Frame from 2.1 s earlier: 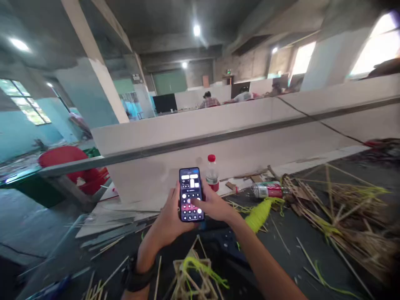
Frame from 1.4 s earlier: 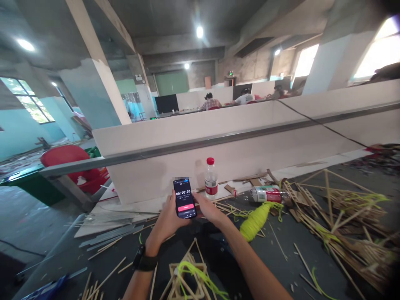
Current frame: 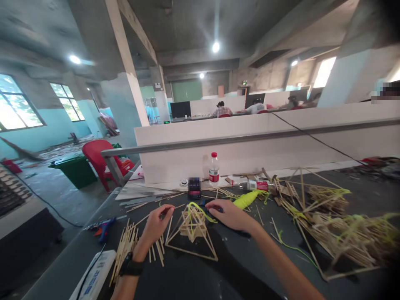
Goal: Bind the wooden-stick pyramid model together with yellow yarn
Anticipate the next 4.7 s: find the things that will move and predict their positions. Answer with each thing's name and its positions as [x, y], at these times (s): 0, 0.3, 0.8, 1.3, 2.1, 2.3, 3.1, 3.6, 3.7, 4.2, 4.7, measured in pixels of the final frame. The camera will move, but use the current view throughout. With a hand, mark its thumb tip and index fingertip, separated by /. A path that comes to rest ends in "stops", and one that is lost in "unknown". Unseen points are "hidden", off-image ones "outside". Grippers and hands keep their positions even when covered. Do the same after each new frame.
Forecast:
yellow yarn strand: [198, 209] [198, 209] [201, 211] [201, 204] [190, 201] [190, 206] stops
left hand: [173, 209]/[175, 209] [174, 224]/[175, 235] [178, 220]/[181, 222] [193, 215]/[196, 210] [189, 205]/[191, 204] [188, 204]/[192, 201] [186, 206]/[190, 205] [185, 203]/[189, 203] [185, 202]/[190, 203] [185, 202]/[189, 202] [188, 204]/[191, 203]
right hand: [210, 209]/[206, 207] [208, 218]/[201, 214] [206, 229]/[199, 219] [199, 222]/[195, 221] [197, 209]/[199, 214] [197, 216]/[197, 219] [192, 212]/[189, 212] [191, 211]/[190, 211] [191, 210]/[189, 209] [187, 208]/[186, 210] [190, 208]/[188, 213]

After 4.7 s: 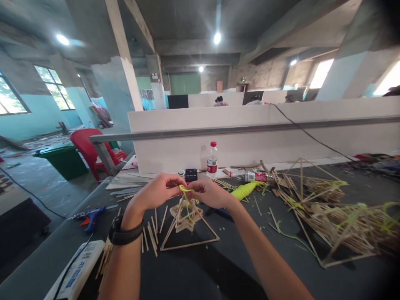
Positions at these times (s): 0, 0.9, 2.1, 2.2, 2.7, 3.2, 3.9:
right hand: [188, 194]/[185, 199] [193, 174]/[183, 175] [189, 199]/[188, 200] [190, 198]/[188, 200] [191, 199]/[190, 197] [190, 203]/[191, 196] [191, 212]/[194, 206]

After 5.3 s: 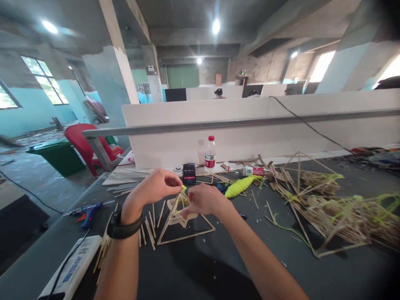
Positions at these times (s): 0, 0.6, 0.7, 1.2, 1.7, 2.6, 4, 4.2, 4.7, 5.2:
yellow yarn strand: [184, 191] [184, 189] [184, 189] [184, 182] [184, 182] [182, 183] [182, 181] stops
right hand: [182, 215]/[193, 204] [188, 211]/[187, 198] [188, 212]/[186, 199] [189, 193]/[182, 192] [185, 192]/[184, 193] [185, 194]/[181, 193] [183, 192]/[181, 191] [182, 191]/[182, 191] stops

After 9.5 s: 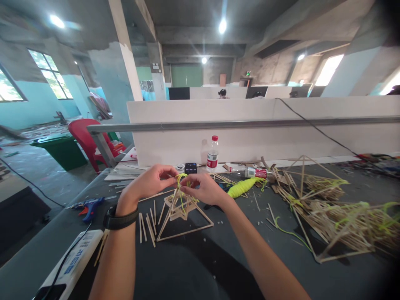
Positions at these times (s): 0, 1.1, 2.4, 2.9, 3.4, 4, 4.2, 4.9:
wooden-stick pyramid model: [182, 212] [184, 213] [184, 211] [187, 213] [193, 214] [196, 216] [196, 216] [198, 223]
yellow yarn strand: [181, 178] [183, 179] [182, 176] [183, 179] [185, 180] [189, 180] [187, 181] [187, 182]
left hand: [180, 181]/[180, 182] [182, 184]/[184, 185] [179, 186]/[182, 183] [185, 193]/[185, 190] [188, 193]/[191, 189] [190, 195]/[191, 192] [189, 195]/[192, 191] [190, 195]/[192, 195]
right hand: [183, 189]/[182, 188] [186, 187]/[182, 188] [181, 184]/[181, 188] [183, 181]/[180, 185] [188, 182]/[183, 183] [189, 173]/[186, 178] [186, 174]/[184, 179] [187, 174]/[187, 176]

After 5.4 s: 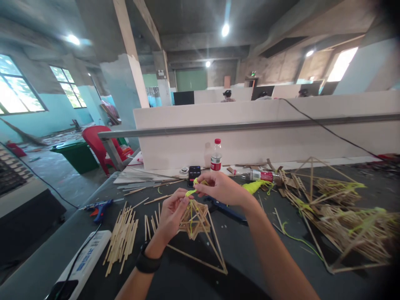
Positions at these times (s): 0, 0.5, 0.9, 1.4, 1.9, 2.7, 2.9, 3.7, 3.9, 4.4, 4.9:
wooden-stick pyramid model: [198, 227] [198, 231] [198, 229] [198, 228] [192, 221] [195, 220] stops
yellow yarn strand: [192, 191] [193, 197] [190, 194] [191, 185] [190, 175] [193, 180] stops
left hand: [189, 198]/[194, 200] [190, 199]/[195, 202] [187, 201]/[189, 196] [187, 206]/[188, 205] [183, 197]/[187, 193] [187, 197]/[192, 191] [189, 198]/[193, 193] [194, 199]/[191, 195] [193, 198]/[189, 197] [188, 197]/[188, 197] [189, 197]/[190, 199]
right hand: [196, 187]/[195, 190] [193, 205]/[196, 210] [190, 199]/[189, 202] [193, 188]/[196, 191] [195, 177]/[192, 179] [194, 190]/[189, 183] [193, 188]/[189, 183] [190, 187]/[189, 183] stops

